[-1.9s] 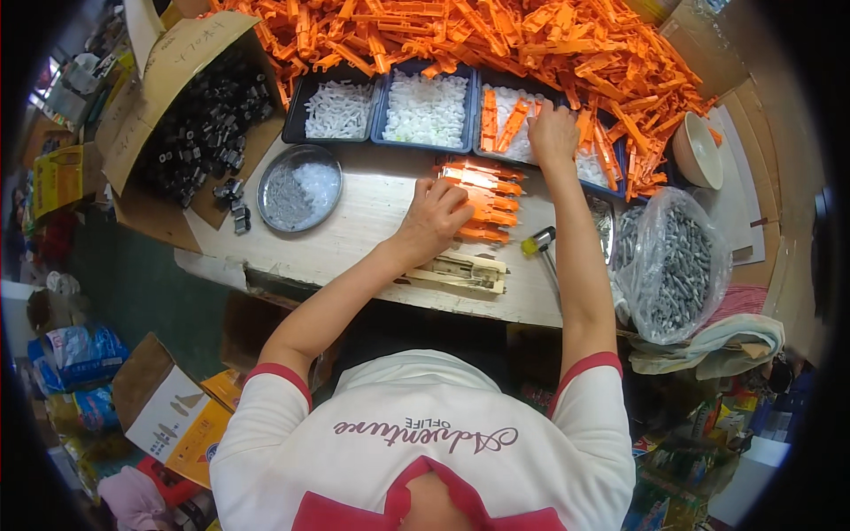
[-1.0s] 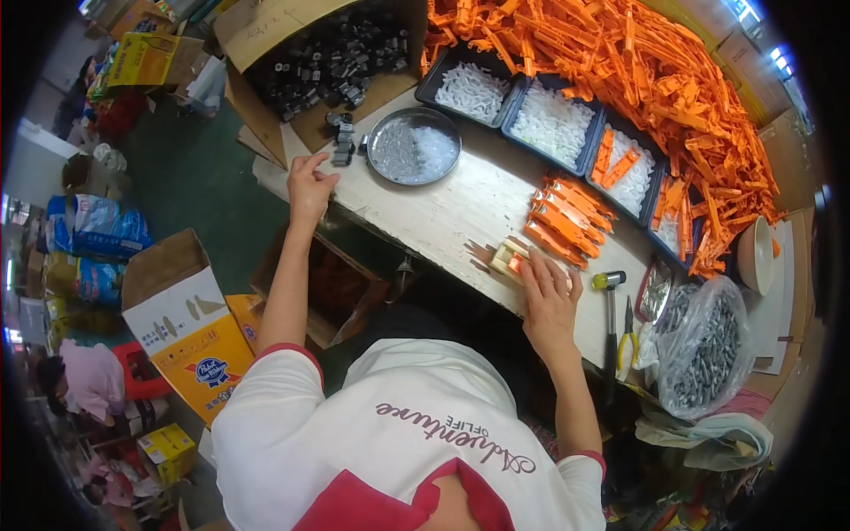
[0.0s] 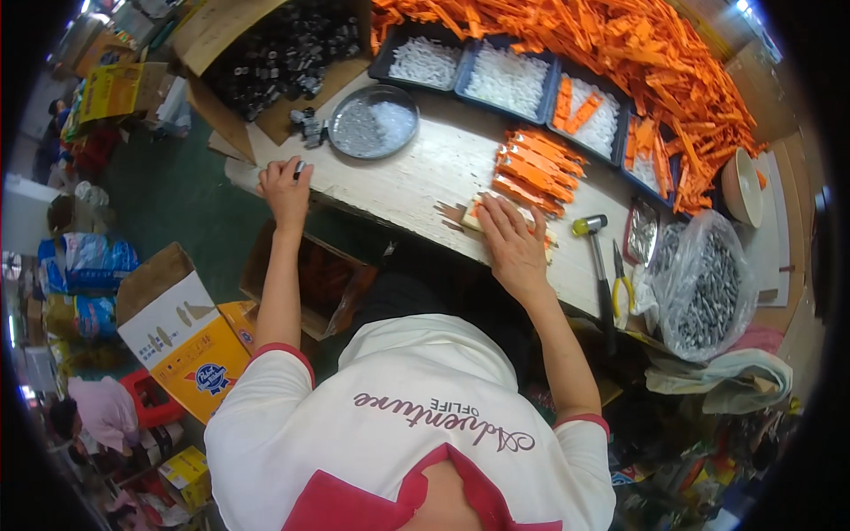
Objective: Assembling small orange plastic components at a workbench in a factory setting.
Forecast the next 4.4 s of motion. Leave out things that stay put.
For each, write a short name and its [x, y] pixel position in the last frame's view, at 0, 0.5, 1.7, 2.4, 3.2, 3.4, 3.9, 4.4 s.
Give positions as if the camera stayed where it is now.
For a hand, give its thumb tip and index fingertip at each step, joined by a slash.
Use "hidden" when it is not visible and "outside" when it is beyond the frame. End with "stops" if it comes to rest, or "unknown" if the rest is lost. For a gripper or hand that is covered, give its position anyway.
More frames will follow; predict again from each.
orange plastic housing: [490, 216] [495, 217] [530, 229] stops
small dark metal clip: [299, 169] [471, 204] [488, 217] [483, 215] [483, 215] hidden hidden hidden
small white plastic piece: hidden hidden hidden hidden [524, 173] [518, 201] [520, 227] [518, 239]
thin metal pins: hidden hidden hidden hidden hidden hidden [643, 234] [527, 235]
left hand: [300, 171]/[295, 158] [468, 212]/[474, 198] [481, 208]/[479, 201] [517, 93]/[509, 84] [524, 175]/[527, 168] [516, 205]/[523, 197] [517, 234]/[523, 226] [517, 245]/[525, 223]
right hand: [495, 237]/[485, 210] [513, 225]/[513, 214] [603, 219]/[600, 211] [642, 237]/[642, 236] [641, 236]/[641, 235] [643, 237]/[642, 236] [640, 238]/[638, 238] [532, 238]/[531, 234]

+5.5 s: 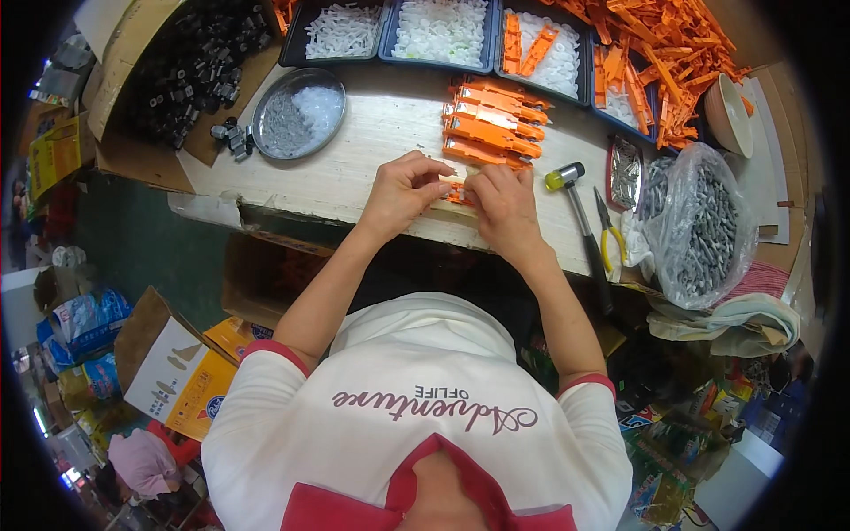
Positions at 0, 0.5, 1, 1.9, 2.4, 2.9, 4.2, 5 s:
thin metal pins: hidden hidden hidden hidden hidden hidden [528, 197] [547, 181]
left hand: [449, 188]/[452, 176] [448, 189]/[450, 182] [447, 190]/[447, 185] [453, 191]/[450, 185] [450, 195]/[449, 184] [451, 192]/[458, 182] [530, 85]/[529, 80] [551, 63]/[546, 65]
right hand: [473, 194]/[471, 189] [478, 196]/[471, 190] [473, 196]/[467, 189] [469, 192]/[469, 186] [470, 195]/[470, 190] [469, 193]/[470, 188] [533, 193]/[542, 191] [547, 172]/[551, 179]

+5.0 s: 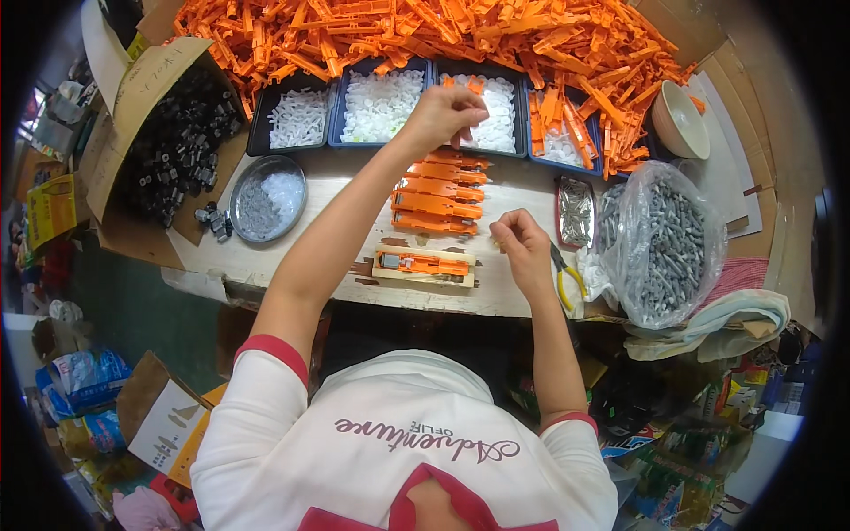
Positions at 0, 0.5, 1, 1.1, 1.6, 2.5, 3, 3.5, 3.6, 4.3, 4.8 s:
small white plastic piece: [475, 130] [452, 246] [441, 250] [435, 247] [425, 257] hidden hidden hidden hidden hidden hidden
small white plastic catch: hidden hidden hidden hidden hidden hidden hidden [520, 202] [493, 231] [454, 252] [442, 245]
thin metal pins: [493, 235] [462, 241] hidden hidden hidden [493, 250] [509, 255] [540, 221] [520, 222] [458, 245] hidden
left hand: [483, 121]/[481, 123] [447, 251]/[455, 241] [435, 251]/[440, 245] [428, 247]/[433, 242] [408, 244]/[409, 232] [486, 219]/[488, 203] [556, 150]/[558, 153] [522, 204]/[522, 195] [493, 232]/[496, 222] [445, 251]/[448, 241] [431, 250]/[435, 240]
right hand: [491, 226]/[496, 232] [464, 226]/[465, 230] [443, 241]/[445, 241] [440, 243]/[442, 238] [437, 258]/[437, 254] [497, 248]/[500, 248] [512, 258]/[514, 253] [539, 224]/[542, 219] [526, 219]/[529, 214] [464, 231]/[463, 227] [456, 246]/[457, 237]

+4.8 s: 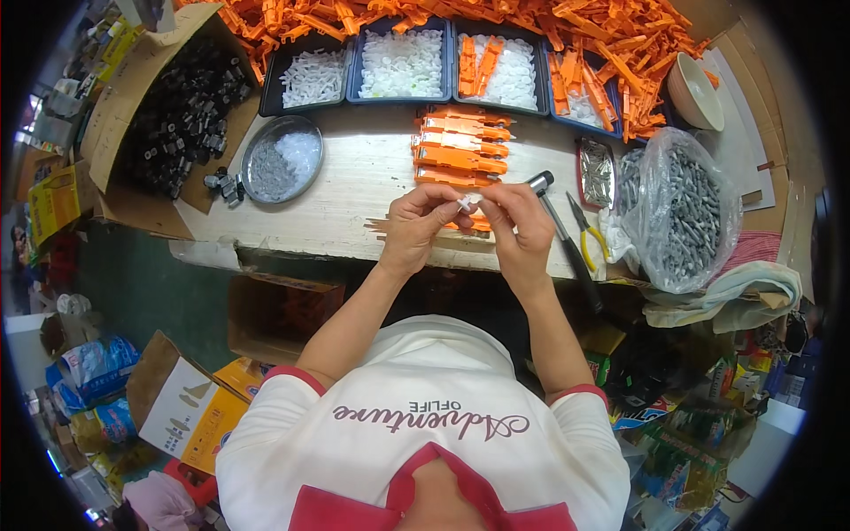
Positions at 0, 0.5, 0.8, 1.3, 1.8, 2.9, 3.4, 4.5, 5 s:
small white plastic catch: [469, 202] [463, 205] [447, 215] [443, 210] hidden hidden hidden hidden hidden
slim white plastic lever: hidden hidden hidden hidden hidden hidden hidden [268, 178] [290, 171]
left hand: [456, 207]/[461, 197] [437, 209]/[439, 198] [434, 224]/[436, 216] [441, 228]/[443, 221] [445, 229]/[442, 213] [331, 101]/[326, 87] [342, 84]/[339, 68] [277, 177]/[276, 171] [290, 175]/[290, 172]
right hand: [484, 202]/[485, 193] [473, 216]/[475, 208] [463, 222]/[463, 218] [461, 225]/[457, 221] [477, 215]/[475, 210] [677, 229]/[683, 219] [670, 228]/[674, 215] [692, 214]/[689, 216] [679, 205]/[682, 193]

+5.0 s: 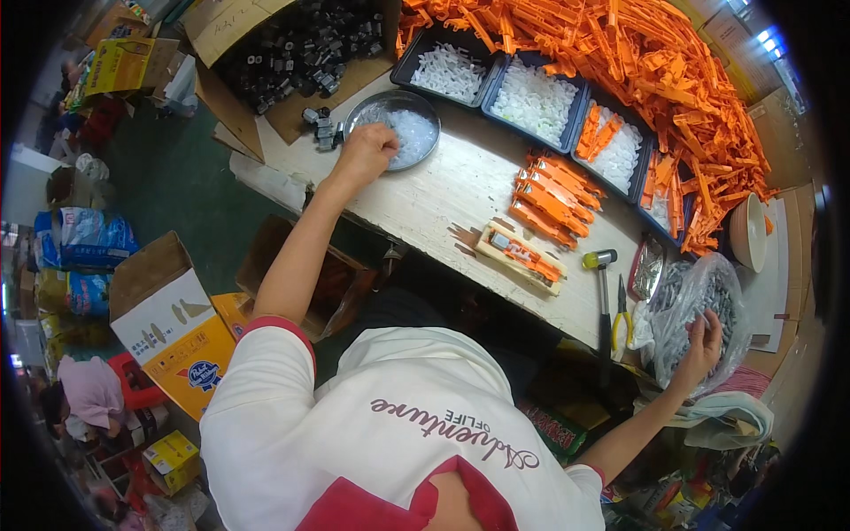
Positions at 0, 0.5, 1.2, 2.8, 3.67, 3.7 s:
gray plastic rod: [704, 320] [647, 274] [538, 235] [543, 267] stops
slim white plastic lever: [390, 145] [386, 147] [507, 209] [525, 254] stops
left hand: [389, 148]/[390, 145] [385, 150]/[387, 145] [500, 213]/[505, 204] [525, 261]/[525, 248] [518, 261]/[518, 261] [519, 261]/[519, 261]
right hand: [702, 319]/[708, 310] [646, 282]/[651, 270] [539, 247]/[547, 231] [551, 273]/[551, 265] [545, 274]/[555, 275] [545, 274]/[554, 273]

